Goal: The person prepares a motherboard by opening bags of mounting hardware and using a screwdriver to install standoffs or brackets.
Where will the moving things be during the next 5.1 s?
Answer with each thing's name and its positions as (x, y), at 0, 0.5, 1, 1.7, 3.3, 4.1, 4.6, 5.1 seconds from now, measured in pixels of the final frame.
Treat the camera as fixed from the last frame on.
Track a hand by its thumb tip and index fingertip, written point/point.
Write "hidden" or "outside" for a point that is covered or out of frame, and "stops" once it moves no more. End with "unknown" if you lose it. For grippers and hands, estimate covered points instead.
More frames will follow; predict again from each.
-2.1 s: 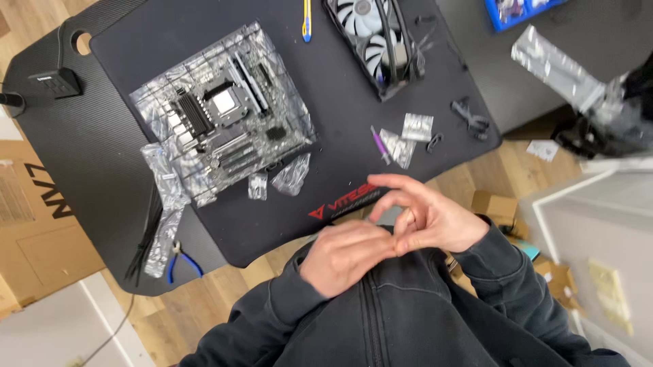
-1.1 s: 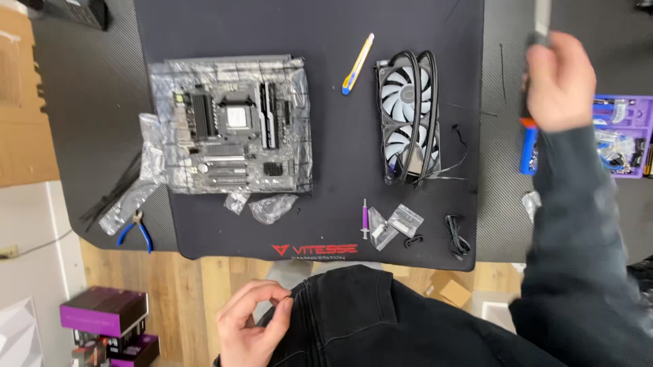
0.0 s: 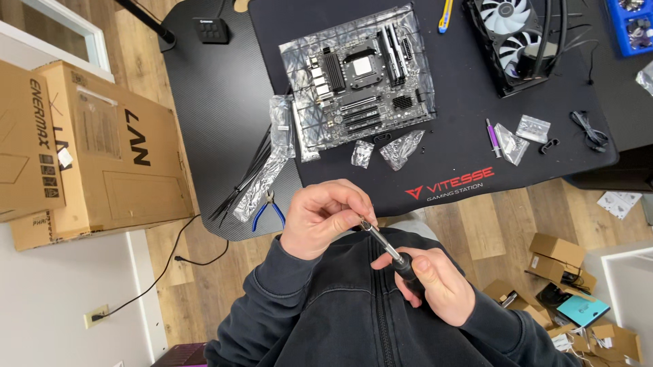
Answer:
black and orange screwdriver: (400, 261) (400, 253) (421, 209) (434, 166) (364, 12) (363, 34) stops
small black screw: (364, 223) (362, 210) (382, 165) (402, 135) hidden hidden hidden hidden
left hand: (362, 216)/(363, 213) (361, 209)/(360, 207) (381, 169)/(381, 164) (398, 132)/(407, 131) (376, 13)/(351, 11) (379, 37)/(350, 28) (374, 32)/(344, 42) (371, 29)/(344, 38)
right hand: (416, 257)/(373, 267) (413, 244)/(373, 260) (437, 199)/(396, 223) (447, 156)/(413, 182) (352, 64)/(355, 63) (352, 82)/(359, 77) (354, 80)/(366, 72) (359, 80)/(360, 85)

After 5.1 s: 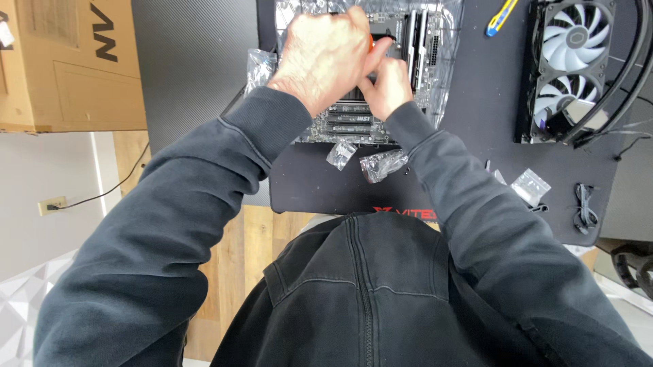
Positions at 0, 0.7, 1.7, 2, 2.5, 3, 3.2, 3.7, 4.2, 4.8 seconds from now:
black and orange screwdriver: (370, 45) (376, 53) (370, 59) (368, 61) (368, 65) (355, 62) (363, 63) (305, 61) (220, 323) (199, 352)
small black screw: hidden hidden hidden hidden (414, 173) (414, 173) (408, 187) (388, 241) (348, 351) outside
left hand: (389, 36)/(348, 38) (395, 46)/(355, 46) (369, 68)/(361, 42) (377, 69)/(360, 42) (375, 72)/(357, 51) (361, 76)/(345, 48) (370, 77)/(355, 49) (265, 33)/(205, 49) (118, 349)/(167, 300) outside/(139, 326)
right hand: (365, 74)/(363, 82) (373, 62)/(378, 69) (358, 77)/(359, 83) (400, 98)/(397, 92) (481, 177)/(446, 179) (420, 177)/(418, 169) (412, 173)/(413, 169) (426, 190)/(426, 187) (349, 356)/(358, 355) outside

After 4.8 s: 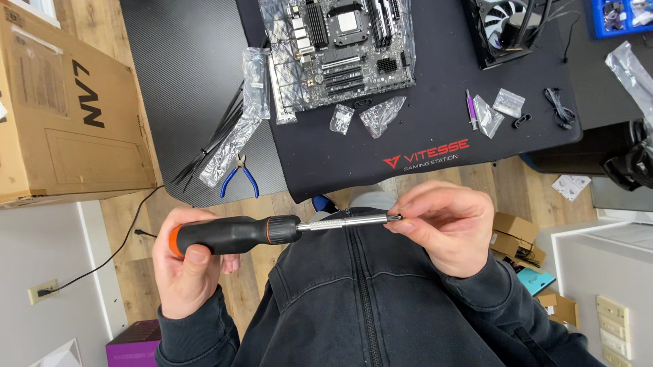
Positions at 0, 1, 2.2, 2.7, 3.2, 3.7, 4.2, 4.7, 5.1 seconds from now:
black and orange screwdriver: (278, 229) (277, 234) (292, 143) (283, 100) outside outside outside outside outside
small black screw: (397, 217) hidden (362, 112) hidden hidden hidden hidden hidden hidden
left hand: (197, 252)/(211, 223) (247, 229)/(273, 235) (244, 146)/(278, 156) (247, 108)/(255, 108) outside outside outside outside outside
right hand: (390, 224)/(402, 216) (322, 237)/(312, 203) outside (349, 9)/(349, 5) (345, 16)/(349, 4) (345, 16)/(349, 6) (353, 4)/(359, 6) outside outside/(367, 1)

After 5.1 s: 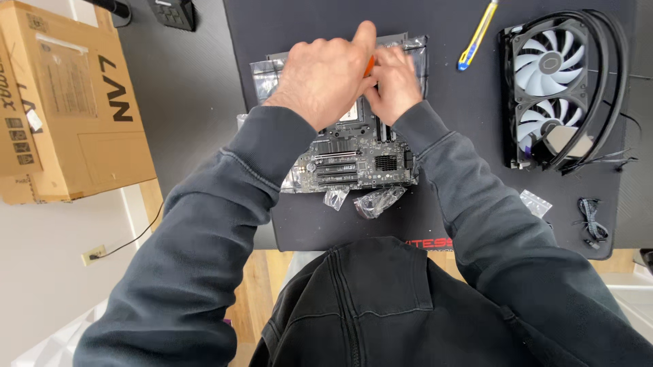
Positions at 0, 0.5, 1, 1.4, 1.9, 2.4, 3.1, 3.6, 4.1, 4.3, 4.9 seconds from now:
black and orange screwdriver: (369, 67) (368, 64) (363, 63) (367, 62) (364, 67) (360, 72) (365, 80) (229, 106) (200, 267) (219, 275) (236, 301)
left hand: (372, 80)/(357, 50) (372, 79)/(355, 45) (365, 78)/(349, 42) (367, 78)/(353, 44) (361, 80)/(354, 56) (362, 83)/(358, 63) (361, 88)/(374, 60) (206, 143)/(190, 130) (182, 305)/(178, 301) (201, 311)/(195, 304) (214, 327)/(208, 318)
right hand: (372, 84)/(372, 89) (368, 83)/(369, 91) (363, 77)/(364, 81) (364, 77)/(370, 81) (358, 77)/(366, 82) (371, 86)/(365, 83) (373, 87)/(364, 82) (361, 85)/(341, 72) (362, 113)/(341, 103) (396, 188)/(389, 185) (398, 205)/(403, 204)

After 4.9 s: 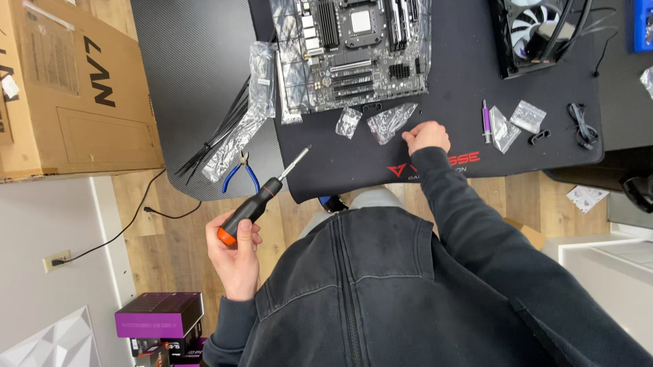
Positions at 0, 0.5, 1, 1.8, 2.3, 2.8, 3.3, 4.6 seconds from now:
black and orange screwdriver: (265, 193) (288, 205) (301, 215) (311, 217) (342, 202) (367, 181) (348, 22) outside
small black screw: hidden hidden (386, 165) (388, 161) (412, 143) hidden hidden hidden
left hand: (243, 218)/(235, 213) (247, 228)/(249, 211) (262, 246)/(258, 226) (273, 255)/(274, 235) (305, 218)/(321, 249) (329, 172)/(339, 229) (329, 45)/(319, 21) outside
right hand: (405, 137)/(411, 136) (390, 148)/(378, 148) (392, 167)/(379, 158) (393, 164)/(381, 157) (414, 142)/(404, 135) (479, 111)/(452, 120) (481, 73)/(476, 65) (425, 154)/(428, 167)

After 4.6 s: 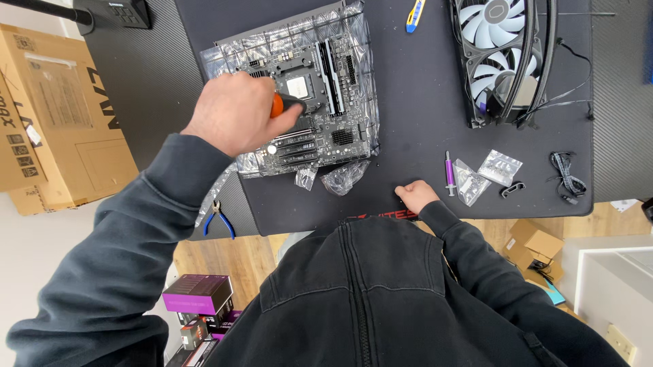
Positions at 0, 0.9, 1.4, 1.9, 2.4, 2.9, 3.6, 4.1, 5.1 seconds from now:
black and orange screwdriver: (287, 103) (290, 111) (294, 118) (297, 116) (302, 117) (299, 114) (311, 112) (312, 117) (308, 110)
left hand: (296, 108)/(260, 116) (290, 111)/(246, 126) (265, 119)/(255, 119) (287, 127)/(259, 131) (267, 112)/(267, 114) (293, 123)/(265, 130) (300, 120)/(275, 127) (284, 126)/(287, 118) (291, 115)/(282, 112)
right hand: (397, 191)/(402, 203) (398, 189)/(415, 198) (399, 192)/(415, 199) (399, 190)/(412, 203) (402, 191)/(417, 200) (398, 191)/(408, 206) (400, 191)/(415, 199) (402, 189)/(414, 203) (311, 109)/(312, 108)

